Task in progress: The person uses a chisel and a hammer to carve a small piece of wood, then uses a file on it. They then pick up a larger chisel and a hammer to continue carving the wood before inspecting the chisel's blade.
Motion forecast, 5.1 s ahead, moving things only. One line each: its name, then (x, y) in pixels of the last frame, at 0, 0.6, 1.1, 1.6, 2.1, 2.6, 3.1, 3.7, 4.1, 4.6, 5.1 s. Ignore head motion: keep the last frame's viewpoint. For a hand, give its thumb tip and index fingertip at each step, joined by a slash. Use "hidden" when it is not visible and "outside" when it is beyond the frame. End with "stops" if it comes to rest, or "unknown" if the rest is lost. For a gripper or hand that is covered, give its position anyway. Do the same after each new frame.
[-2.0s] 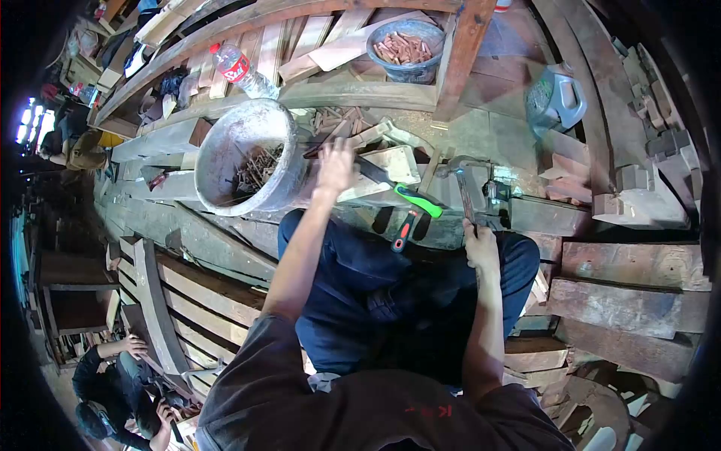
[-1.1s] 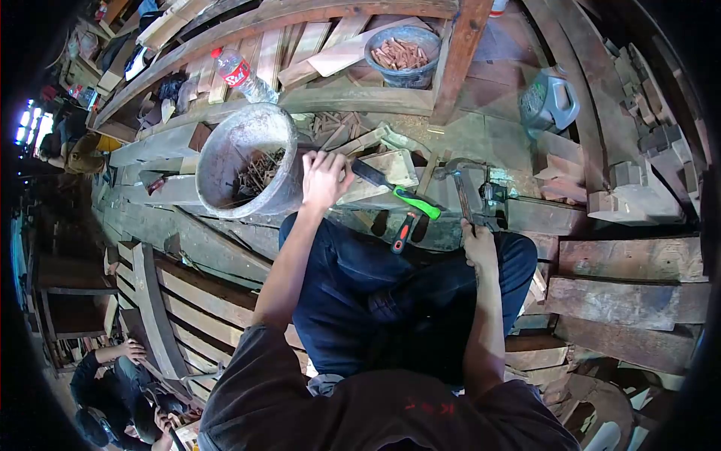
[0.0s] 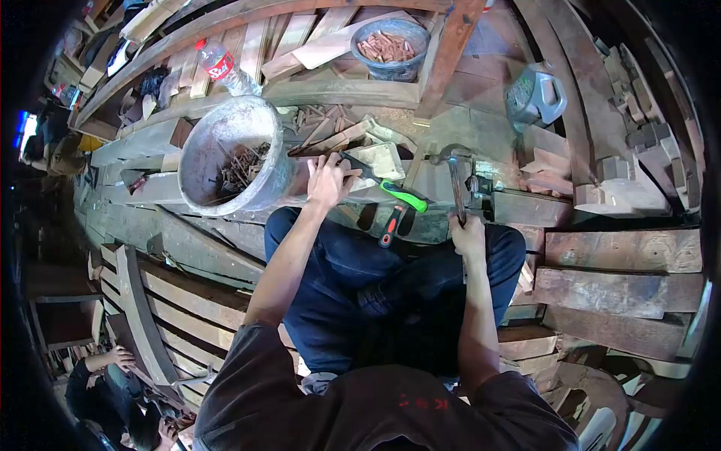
wide chisel with green handle: (384, 185) (382, 183) (385, 183) (403, 178) (419, 173) (429, 175) (357, 129) (337, 144) (332, 135) (337, 135) (338, 132)
metal claw hammer: (458, 196) (440, 190) (438, 196) (467, 197) (488, 192) (502, 190) (500, 190) (484, 189) stops
left hand: (355, 177)/(347, 171) (347, 174)/(341, 168) (345, 172)/(341, 165) (348, 177)/(345, 170) (354, 176)/(350, 160) (459, 193)/(468, 172) (384, 118)/(378, 122) (348, 130)/(342, 131) (342, 112)/(337, 113) (348, 113)/(350, 119) (351, 111)/(352, 110)
right hand: (451, 215)/(456, 220) (417, 201)/(440, 207) (419, 197)/(430, 208) (450, 187)/(456, 193) (468, 182)/(477, 191) (478, 184)/(488, 197) (493, 184)/(485, 196) (475, 190)/(469, 190) stops

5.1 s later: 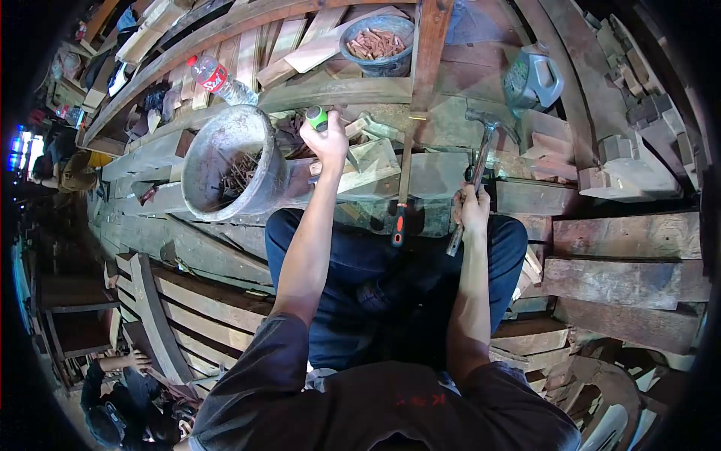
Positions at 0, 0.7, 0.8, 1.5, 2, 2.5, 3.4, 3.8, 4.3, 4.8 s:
wide chisel with green handle: (327, 133) (324, 147) (325, 148) (325, 154) (321, 154) (317, 154) (359, 232) (348, 235) stops
metal claw hammer: (475, 180) (469, 178) (468, 177) (463, 176) (461, 175) (461, 178) (516, 202) (505, 202) stops
left hand: (333, 111)/(335, 110) (310, 121)/(313, 132) (306, 125)/(307, 130) (289, 134)/(293, 147) (282, 133)/(284, 149) (249, 130)/(258, 149) (235, 204)/(255, 224) (221, 211)/(243, 231) (222, 215)/(244, 232) (226, 215)/(246, 231)
right hand: (465, 183)/(461, 185) (457, 183)/(456, 189) (457, 183)/(454, 187) (452, 183)/(450, 192) (450, 184)/(450, 195) (450, 188)/(449, 194) (485, 224)/(487, 206) (468, 232)/(477, 210) (470, 226)/(481, 207) (466, 230)/(477, 205)

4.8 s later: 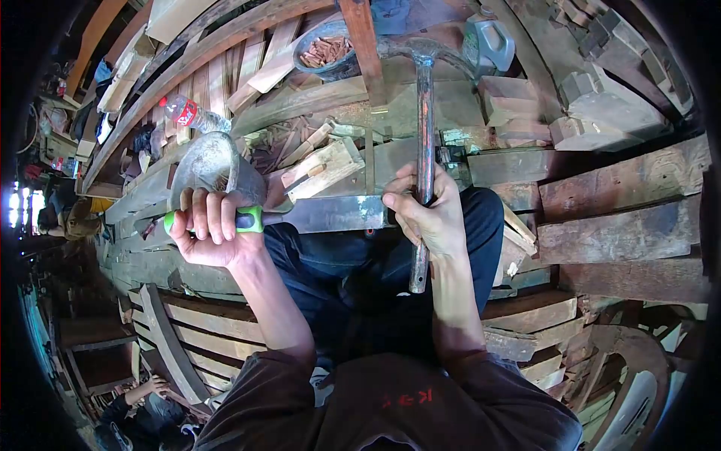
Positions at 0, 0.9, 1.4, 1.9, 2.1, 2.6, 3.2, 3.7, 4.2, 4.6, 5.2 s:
wide chisel with green handle: (274, 218) (269, 215) (261, 218) (264, 217) (263, 217) (255, 218) (249, 221) (244, 225) (237, 230) (234, 232) (200, 208)
metal claw hammer: (425, 165) (426, 165) (427, 169) (438, 162) (440, 159) (440, 160) (437, 161) (437, 165) (427, 168) (413, 176) (406, 173)
left hand: (171, 215)/(188, 226) (170, 213)/(186, 225) (175, 220)/(188, 231) (177, 220)/(191, 231) (176, 220)/(190, 231) (172, 226)/(185, 233) (168, 228)/(182, 238) (169, 229)/(182, 241) (158, 238)/(171, 246) (156, 240)/(170, 249) (130, 239)/(142, 231)
right hand: (386, 198)/(401, 172) (392, 188)/(404, 170) (403, 172)/(413, 166) (416, 165)/(419, 160) (418, 164)/(417, 160) (416, 166)/(420, 161) (420, 164)/(420, 163) (425, 169)/(423, 163) (418, 167)/(410, 171) (405, 171)/(398, 174) (399, 177)/(401, 177)

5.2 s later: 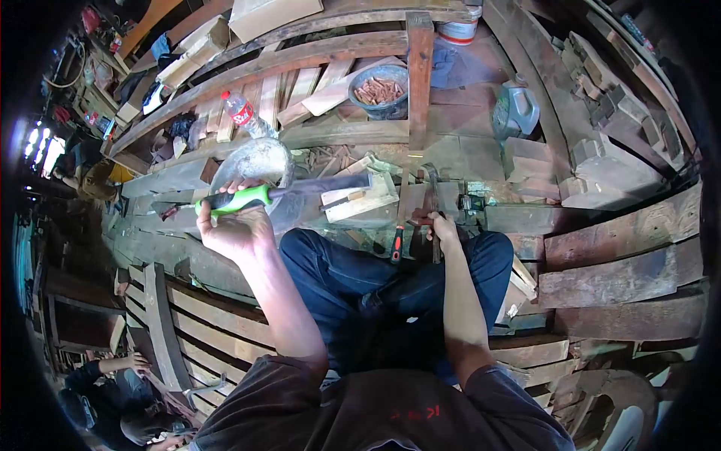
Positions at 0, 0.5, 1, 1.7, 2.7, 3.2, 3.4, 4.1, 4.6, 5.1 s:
wide chisel with green handle: (279, 193) (283, 186) (278, 189) (275, 194) (268, 201) (268, 201) (264, 204) (263, 204) (280, 195) (394, 191)
left hand: (201, 198)/(215, 196) (211, 194)/(222, 185) (207, 198)/(224, 189) (206, 201)/(221, 194) (202, 209)/(209, 204) (201, 209)/(212, 201) (199, 211)/(207, 208) (195, 213)/(203, 210) (212, 208)/(221, 200) (333, 198)/(349, 191)
right hand: (429, 213)/(430, 214) (431, 212)/(429, 218) (440, 211)/(443, 218) (466, 192)/(450, 195) (447, 204)/(462, 200) (446, 206)/(460, 202) (448, 205)/(461, 201) (460, 196)/(461, 194) (407, 210)/(408, 208) (407, 184)/(390, 185)

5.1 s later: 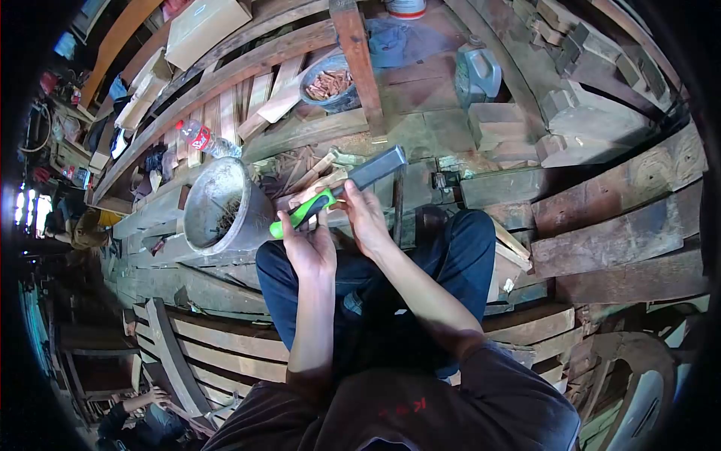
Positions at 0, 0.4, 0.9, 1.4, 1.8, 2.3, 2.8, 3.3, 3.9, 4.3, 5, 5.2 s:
wide chisel with green handle: (339, 191) (357, 191) (364, 195) (423, 190) (434, 180) (416, 201) (386, 224) (441, 180) (444, 190) (445, 179) (504, 165) (503, 169)
left hand: (278, 211)/(294, 201) (308, 238)/(335, 230) (369, 264)/(368, 255) (338, 232)/(342, 229) (341, 238)/(345, 234) (340, 237)/(344, 232) (338, 233)/(342, 232) (338, 235)/(340, 232) (336, 235)/(338, 232) (338, 234)/(341, 232) stops
right hand: (350, 181)/(334, 186) (358, 180)/(344, 190) (363, 176)/(356, 192) (416, 174)/(415, 184) (423, 172)/(423, 176) (411, 193)/(406, 197) (389, 219)/(377, 224) (431, 175)/(436, 178) (434, 187)/(441, 191) (441, 183)/(444, 175) (497, 158)/(503, 168) (492, 162)/(501, 170)

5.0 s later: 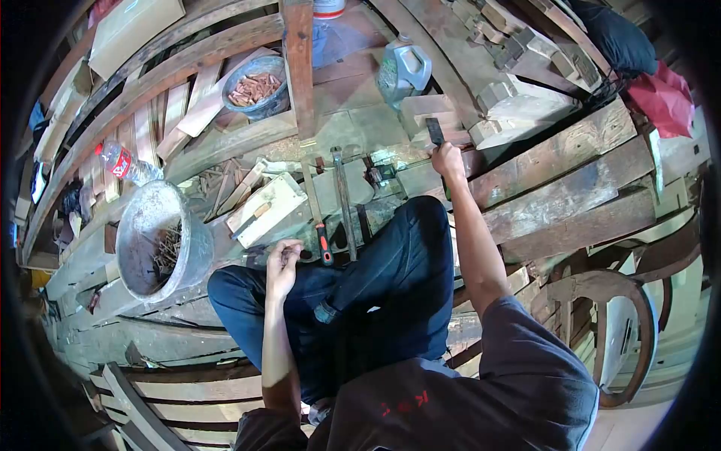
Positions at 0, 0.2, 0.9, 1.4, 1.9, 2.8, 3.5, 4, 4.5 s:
wide chisel with green handle: (443, 152) (441, 156) (447, 162) (447, 158) (444, 168) (439, 166) (403, 173) (342, 206) (311, 222)
left hand: (298, 248)/(301, 244) (299, 247)/(302, 243) (299, 249)/(301, 244) (298, 247)/(300, 244) (298, 247)/(300, 243) (301, 247)/(303, 244) (298, 250)/(299, 243) (296, 245)/(279, 226) (290, 241)/(262, 215)
right hand: (436, 147)/(442, 155) (431, 151)/(439, 157) (437, 158)/(444, 160) (440, 154)/(445, 156) (436, 163)/(442, 167) (435, 165)/(437, 163) (394, 171)/(401, 169) (341, 204)/(346, 203) (309, 223)/(313, 219)

